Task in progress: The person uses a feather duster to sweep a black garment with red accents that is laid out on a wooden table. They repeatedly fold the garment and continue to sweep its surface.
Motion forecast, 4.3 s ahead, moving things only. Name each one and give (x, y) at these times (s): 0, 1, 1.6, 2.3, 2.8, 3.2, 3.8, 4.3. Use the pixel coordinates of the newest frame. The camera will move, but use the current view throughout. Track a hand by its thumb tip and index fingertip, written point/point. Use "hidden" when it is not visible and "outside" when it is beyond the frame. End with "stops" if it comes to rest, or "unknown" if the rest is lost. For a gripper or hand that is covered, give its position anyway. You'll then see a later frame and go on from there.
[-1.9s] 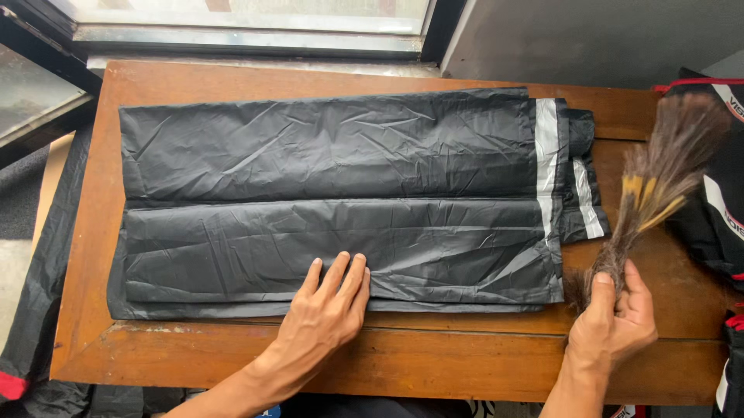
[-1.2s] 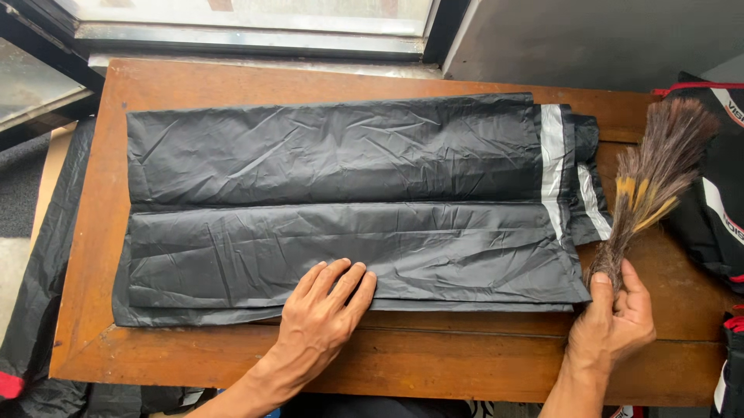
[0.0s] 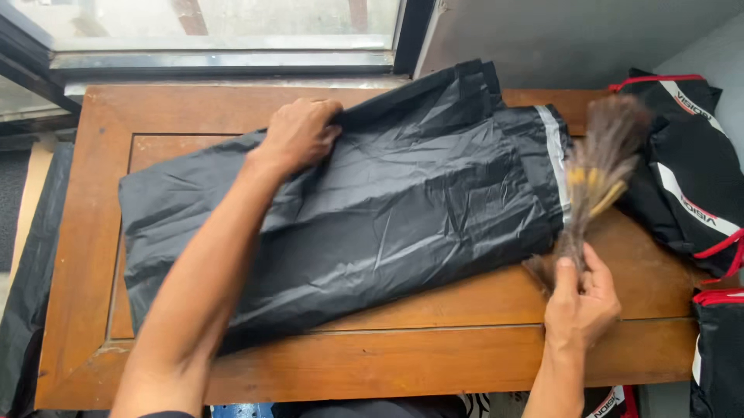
feather duster: (593, 186) (483, 199) (454, 164) (524, 204) (465, 182) (425, 143) (359, 212) (381, 251)
left hand: (335, 129)/(334, 118) (430, 213)/(421, 152) (432, 213)/(421, 153) (413, 212)/(404, 155) (420, 189)/(416, 145) (358, 175)/(350, 139) (354, 182)/(337, 140) (356, 181)/(343, 141)
right hand: (567, 261)/(583, 244) (474, 288)/(487, 256) (477, 229)/(469, 199) (521, 281)/(528, 249) (472, 262)/(472, 229) (432, 211)/(427, 174) (378, 294)/(370, 255) (417, 324)/(409, 291)

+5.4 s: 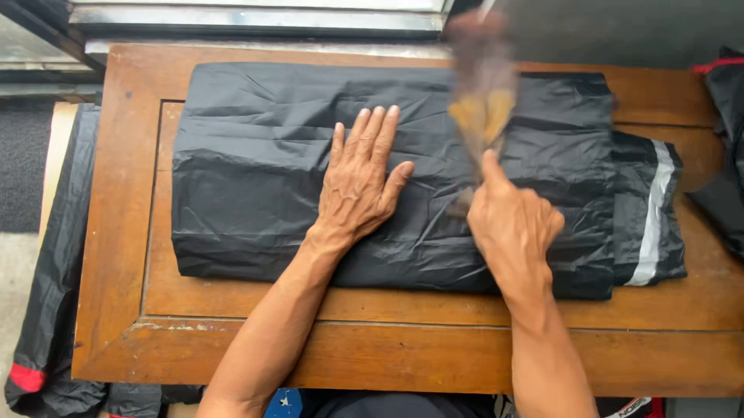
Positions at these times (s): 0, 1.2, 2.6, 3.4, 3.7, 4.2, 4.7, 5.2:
feather duster: (482, 116) (399, 197) (468, 182) (369, 139) (134, 113) (469, 137) (587, 142) (555, 229)
left hand: (414, 166)/(395, 112) (397, 163)/(380, 113) (282, 175)/(270, 138) (135, 129)/(158, 114) (143, 131)/(127, 105) (250, 149)/(219, 123) (392, 177)/(375, 134) (401, 172)/(392, 129)
right hand: (488, 184)/(485, 152) (426, 267)/(417, 226) (462, 281)/(467, 239) (334, 226)/(359, 185) (203, 225)/(205, 206) (441, 212)/(460, 177) (590, 218)/(592, 189) (578, 311)/(584, 282)

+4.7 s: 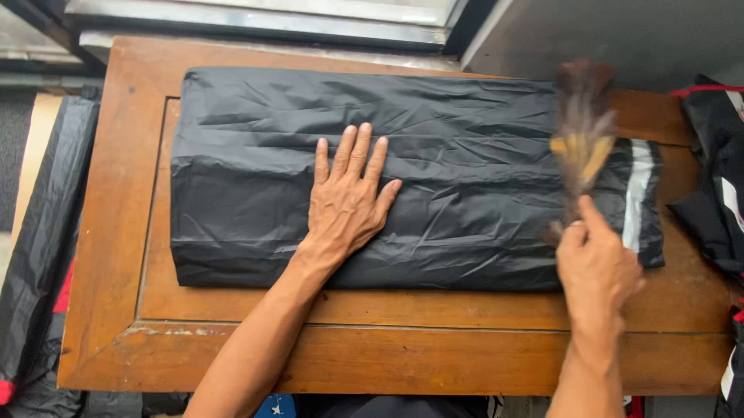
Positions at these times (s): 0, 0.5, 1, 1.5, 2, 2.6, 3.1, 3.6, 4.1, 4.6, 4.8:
feather duster: (580, 153) (569, 236) (568, 240) (536, 229) (593, 128) (619, 102) (679, 156) (690, 128) stops
left hand: (399, 181)/(384, 138) (407, 177)/(401, 134) (486, 228)/(485, 179) (479, 198)/(456, 180) (495, 180)/(492, 138) (495, 178)/(493, 136) (492, 179)/(489, 136) (476, 132)/(470, 82) (474, 130)/(469, 81) (476, 133)/(468, 89) (478, 135)/(471, 87)
right hand: (585, 224)/(585, 198) (572, 313)/(577, 285) (570, 318)/(574, 293) (549, 309)/(541, 284) (582, 203)/(570, 191) (587, 181)/(587, 164) (655, 240)/(658, 216) (492, 136)/(528, 84) (555, 94)/(584, 69) (525, 118)/(556, 87) (627, 177)/(645, 143)

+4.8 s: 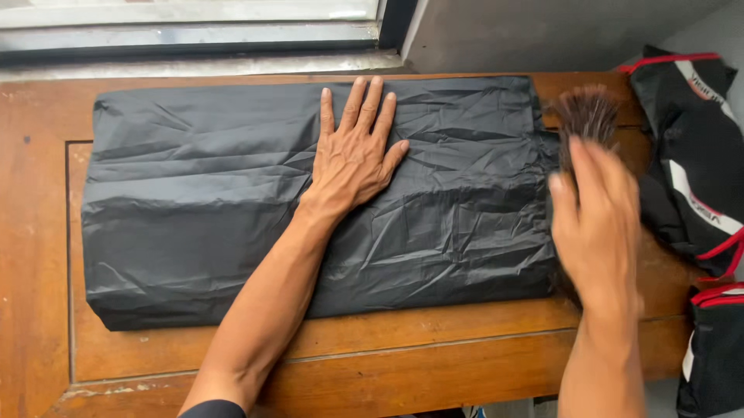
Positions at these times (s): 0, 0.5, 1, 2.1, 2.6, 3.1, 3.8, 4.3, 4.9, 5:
feather duster: (585, 134) (592, 240) (583, 252) (262, 357) (122, 369) (112, 293) (231, 168) (390, 179) (501, 219) (570, 219)
left hand: (407, 144)/(394, 93) (422, 259)/(426, 206) (425, 258)/(423, 200) (384, 239)/(373, 215) (386, 298)/(373, 257) (135, 168)/(85, 138) (114, 171)/(86, 152) (258, 189)/(235, 153) (264, 187)/(243, 151) (266, 187)/(246, 150)
right hand: (558, 180)/(574, 142) (572, 291)/(615, 259) (572, 305)/(576, 273) (386, 357)/(359, 339) (299, 373)/(287, 357) (290, 309)/(290, 256) (361, 195)/(364, 151) (460, 223)/(459, 188) (523, 278)/(524, 251) (573, 280)/(581, 254)

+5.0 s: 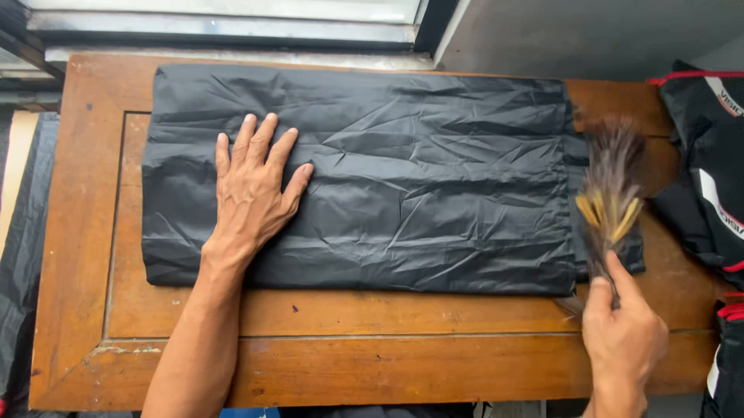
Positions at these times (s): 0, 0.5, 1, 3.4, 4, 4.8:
feather duster: (607, 209) (384, 337) (382, 325) (696, 390) (601, 152) (241, 162)
black rain jacket with red accents: (384, 182) (387, 184) (391, 182) (383, 269) (375, 244) (375, 244)
left hand: (308, 165)/(293, 128) (362, 104)/(346, 72) (350, 104)/(339, 78) (385, 406)/(382, 376) (406, 226)/(404, 168) (393, 223)/(386, 182)
right hand: (600, 281)/(609, 256) (457, 373)/(443, 353) (449, 361)/(436, 336) (721, 333)/(710, 326) (594, 216)/(596, 192) (326, 166)/(292, 157)

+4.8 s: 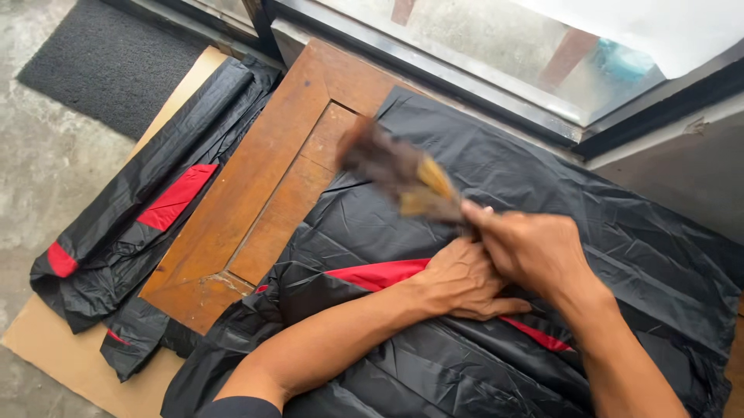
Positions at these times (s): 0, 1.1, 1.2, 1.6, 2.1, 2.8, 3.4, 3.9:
feather duster: (418, 188) outside (723, 292) outside outside (605, 373) (664, 373) outside
black rain jacket with red accents: (465, 290) (465, 290) (465, 290) (465, 290) (465, 290) (474, 316) (471, 314) (468, 335)
left hand: (526, 307)/(533, 266) (498, 213)/(497, 167) (497, 211)/(498, 167) (500, 214)/(500, 171) (510, 220)/(515, 208) (554, 287)/(553, 273) (557, 298)/(566, 269) (397, 385)/(435, 338)
right hand: (491, 227)/(466, 205) (735, 387)/outside (698, 376)/(711, 343) outside outside outside outside outside

